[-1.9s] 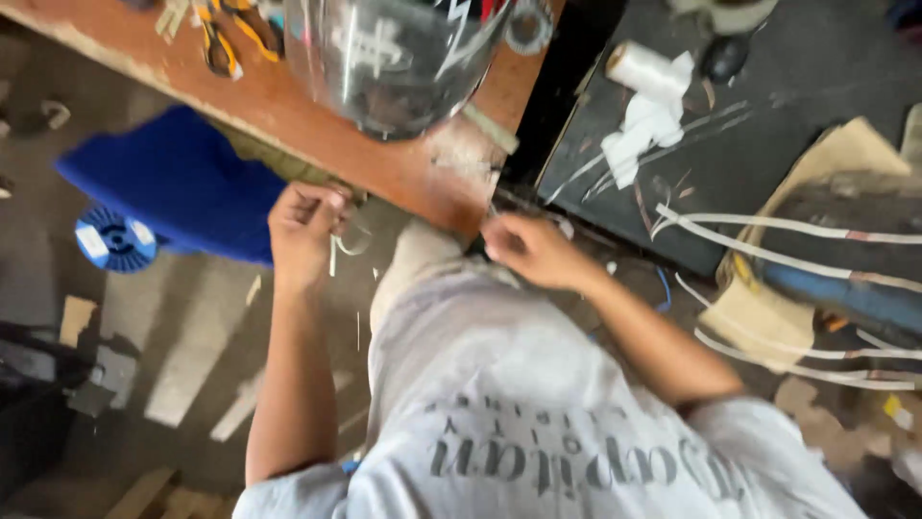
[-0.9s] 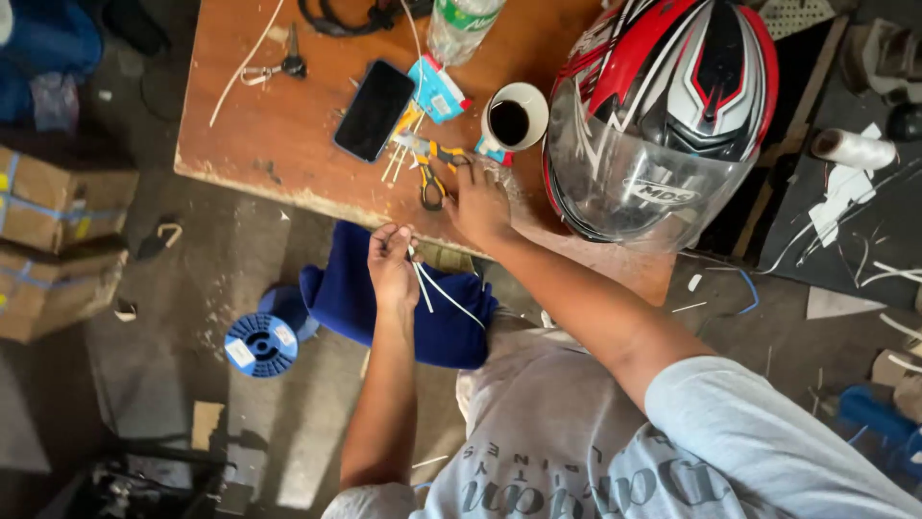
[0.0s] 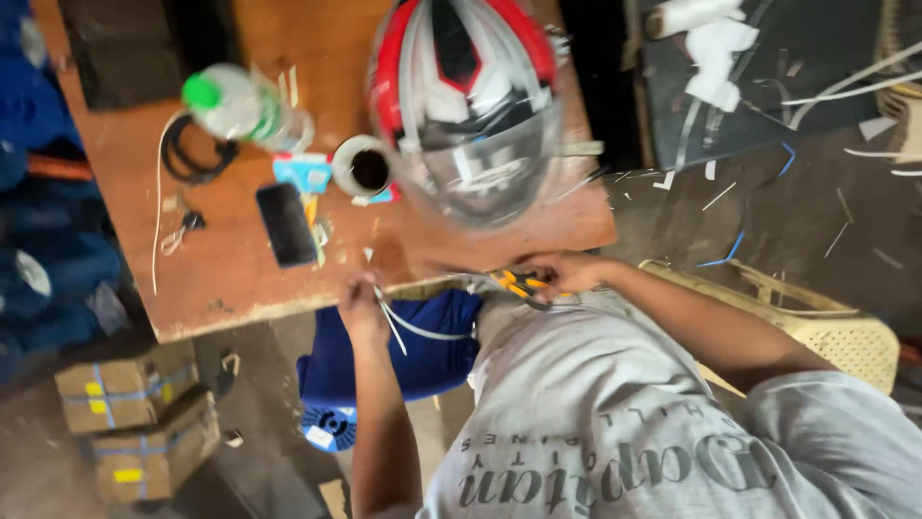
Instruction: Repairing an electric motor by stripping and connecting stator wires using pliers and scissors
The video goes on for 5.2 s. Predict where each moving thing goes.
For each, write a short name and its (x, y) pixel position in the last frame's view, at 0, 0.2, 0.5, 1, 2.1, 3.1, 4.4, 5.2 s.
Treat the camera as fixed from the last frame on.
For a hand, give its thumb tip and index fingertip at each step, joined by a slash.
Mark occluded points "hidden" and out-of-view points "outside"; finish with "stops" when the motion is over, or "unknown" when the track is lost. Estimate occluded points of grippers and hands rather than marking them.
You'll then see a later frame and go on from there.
white insulation sleeving: (392, 317) (492, 310) (707, 225) outside outside outside (890, 22) (884, 15)
orange and black scissors: (513, 281) (600, 264) (773, 240) outside outside outside outside outside
left hand: (371, 276)/(370, 280) (497, 285)/(496, 281) (723, 189)/(711, 188) outside outside outside outside outside
right hand: (531, 303)/(513, 269) (632, 288)/(600, 262) (803, 263)/(756, 215) outside outside outside (904, 75)/(905, 36) (888, 49)/(890, 26)

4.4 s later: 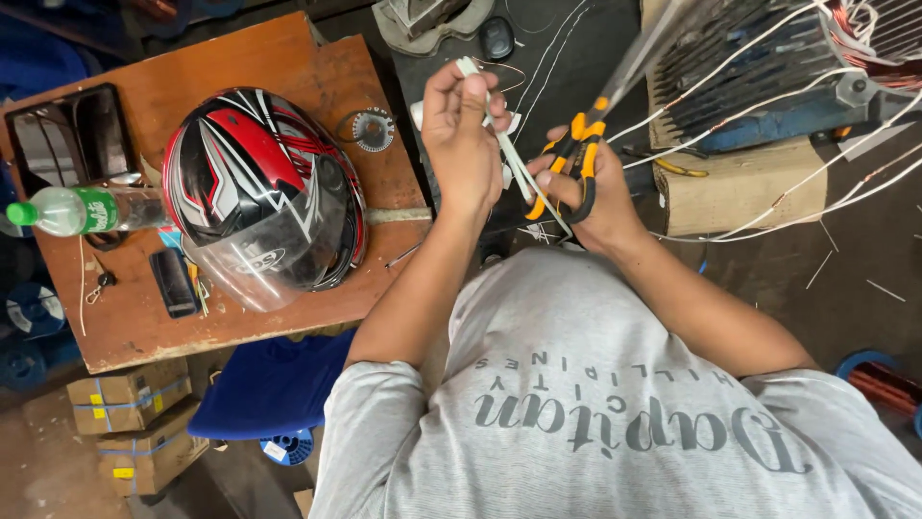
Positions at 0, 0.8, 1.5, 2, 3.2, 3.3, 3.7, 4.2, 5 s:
white insulation sleeving: (501, 137) (499, 130) (468, 157) (478, 180) (506, 195) (507, 195) (504, 186) (477, 182) (505, 174)
orange and black scissors: (591, 127) (574, 110) (552, 124) (548, 147) (549, 121) (550, 121) (562, 111) (560, 119) (540, 143)
left hand: (477, 82)/(471, 71) (440, 76)/(434, 71) (512, 186)/(515, 182) (500, 184)/(505, 180) (503, 197)/(518, 189) (505, 189)/(521, 183) (499, 168)/(505, 165) (464, 151)/(456, 145) (500, 158)/(502, 151)
right hand: (539, 178)/(550, 139) (528, 153)/(542, 128) (525, 176)/(522, 149) (530, 202)/(541, 132) (521, 192)/(512, 149) (521, 189)/(514, 149) (526, 173)/(533, 133) (555, 160)/(584, 116) (519, 157)/(519, 149)

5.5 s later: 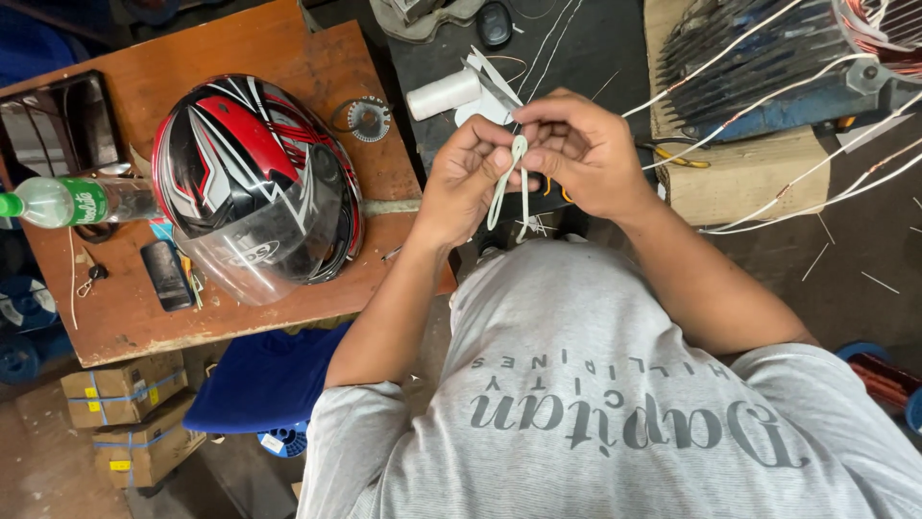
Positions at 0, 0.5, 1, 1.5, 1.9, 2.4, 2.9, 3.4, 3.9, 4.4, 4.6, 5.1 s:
white insulation sleeving: (513, 173) (518, 190) (484, 137) (467, 129) (512, 172) (533, 182) (528, 174) (533, 173) (527, 169) (494, 173) (485, 181) (481, 180)
orange and black scissors: (511, 107) (511, 107) (511, 107) (511, 107) (511, 107) (511, 107) (511, 107) (511, 107) (511, 107) (511, 107) (511, 107) (516, 131)
left hand: (509, 156)/(510, 147) (524, 166)/(525, 166) (456, 97)/(456, 98) (400, 87)/(387, 51) (510, 176)/(501, 168) (516, 192)/(500, 183) (506, 184)/(499, 194) (507, 188)/(501, 187) (501, 183)/(497, 178) (454, 189)/(448, 188) (451, 201)/(446, 201) (443, 197)/(442, 193)
right hand: (520, 159)/(519, 116) (535, 160)/(534, 149) (508, 188)/(497, 190) (519, 171)/(511, 186) (526, 176)/(514, 170) (559, 183)/(554, 178) (562, 174)/(556, 172) (569, 164)/(570, 164) (567, 160)/(565, 159) (567, 203)/(569, 186) (553, 180)/(576, 166) (579, 216)/(609, 194)

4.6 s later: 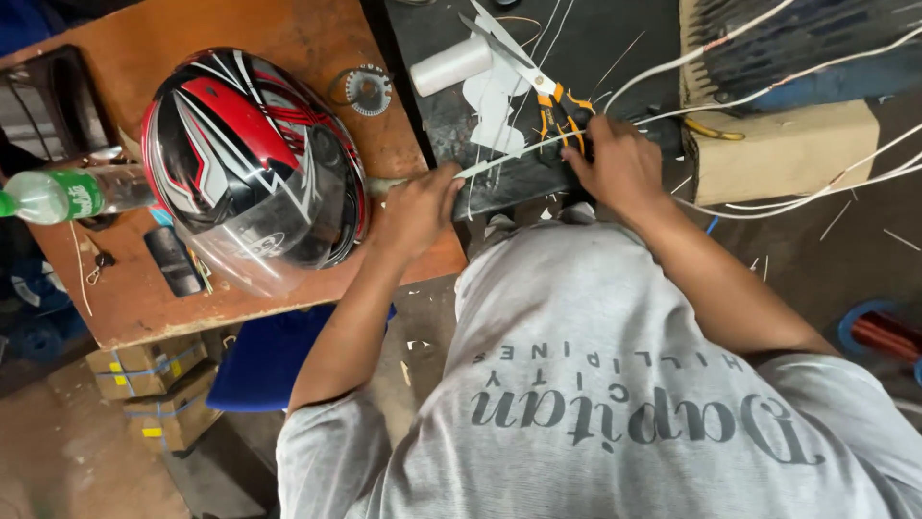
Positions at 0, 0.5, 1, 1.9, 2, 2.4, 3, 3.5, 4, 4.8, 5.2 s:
white insulation sleeving: (497, 160) (492, 159) (497, 147) (531, 138) (530, 137) (525, 139) (563, 125) (575, 142) (546, 175) (587, 202) (592, 227)
orange and black scissors: (552, 95) (577, 134) (604, 203) (569, 180) (569, 178) (565, 180) (574, 181) (579, 158) stops
left hand: (461, 184)/(456, 184) (452, 178)/(450, 173) (457, 163)/(458, 155) (517, 156)/(515, 149) (515, 155)/(515, 148) (506, 155)/(508, 152) (560, 149)/(551, 132) (534, 174)/(530, 172) (550, 193)/(548, 195) (584, 210)/(596, 204) (583, 234)/(600, 228)
right hand: (569, 154)/(594, 138) (596, 193)/(630, 168) (630, 263)/(647, 216) (568, 232)/(571, 211) (568, 227)/(571, 206) (556, 223)/(563, 207) (598, 209)/(590, 176) (597, 196)/(583, 149) (573, 176)/(568, 154) (621, 144)/(616, 143) (664, 106)/(661, 109)

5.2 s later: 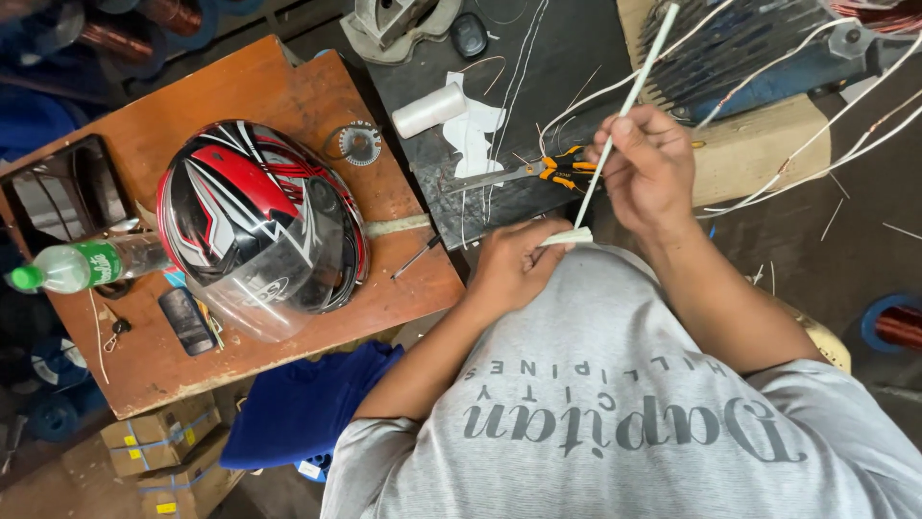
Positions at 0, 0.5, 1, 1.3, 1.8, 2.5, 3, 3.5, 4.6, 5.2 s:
white insulation sleeving: (571, 235) (566, 249) (508, 165) (535, 135) (532, 128) (447, 122) (460, 101) (465, 106) (496, 115) (548, 87)
orange and black scissors: (549, 169) (549, 169) (549, 169) (549, 169) (549, 169) (549, 169) (557, 208) (608, 217) (604, 195) (622, 198)
left hand: (563, 242)/(577, 234) (556, 255)/(564, 241) (508, 168)/(529, 172) (529, 152)/(547, 134) (529, 145)/(541, 139) (425, 94)/(443, 92) (446, 66)/(469, 70) (469, 44)/(481, 58) (502, 62)/(522, 66) (567, 54)/(569, 67)
right hand: (618, 119)/(617, 123) (656, 77)/(656, 86) (554, 147)/(560, 137) (549, 127)/(552, 126) (541, 127)/(549, 125) (601, 193)/(588, 159) (600, 226)/(572, 186) (648, 251)/(611, 211) (635, 221)/(614, 197) (659, 217)/(625, 205)

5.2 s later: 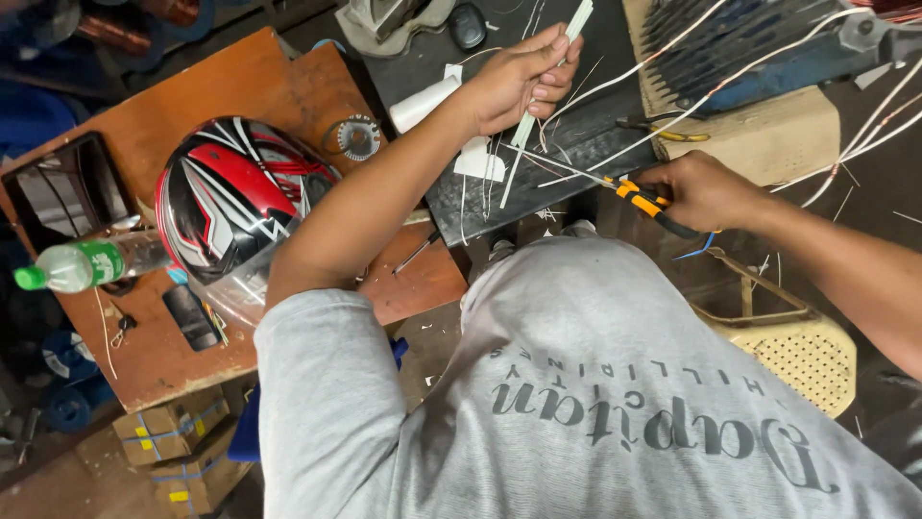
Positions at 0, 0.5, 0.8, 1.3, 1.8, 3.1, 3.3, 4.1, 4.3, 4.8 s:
white insulation sleeving: (550, 75) (542, 41) (497, 67) (488, 77) (501, 82) (541, 136) (537, 131) (474, 128) (477, 136) (488, 134)
orange and black scissors: (627, 189) (624, 185) (559, 182) (608, 183) (635, 194) (610, 208) (613, 202) (557, 132) (549, 135) (568, 101)
left hand: (571, 40)/(572, 54) outside/(564, 10) (503, 43)/(518, 48) (480, 97)/(486, 68) (483, 82)/(522, 102) (523, 124)/(541, 142) (517, 121)/(538, 136) (423, 105)/(446, 101) (420, 112)/(442, 106) (441, 116)/(430, 73)
right hand: (665, 208)/(630, 196) (630, 226)/(635, 190) (586, 216)/(575, 189) (680, 255)/(608, 212) (687, 276)/(616, 244) (601, 274)/(597, 246) (601, 268)/(595, 236) (519, 179)/(541, 123) (519, 177)/(541, 122) (543, 161)/(549, 112)

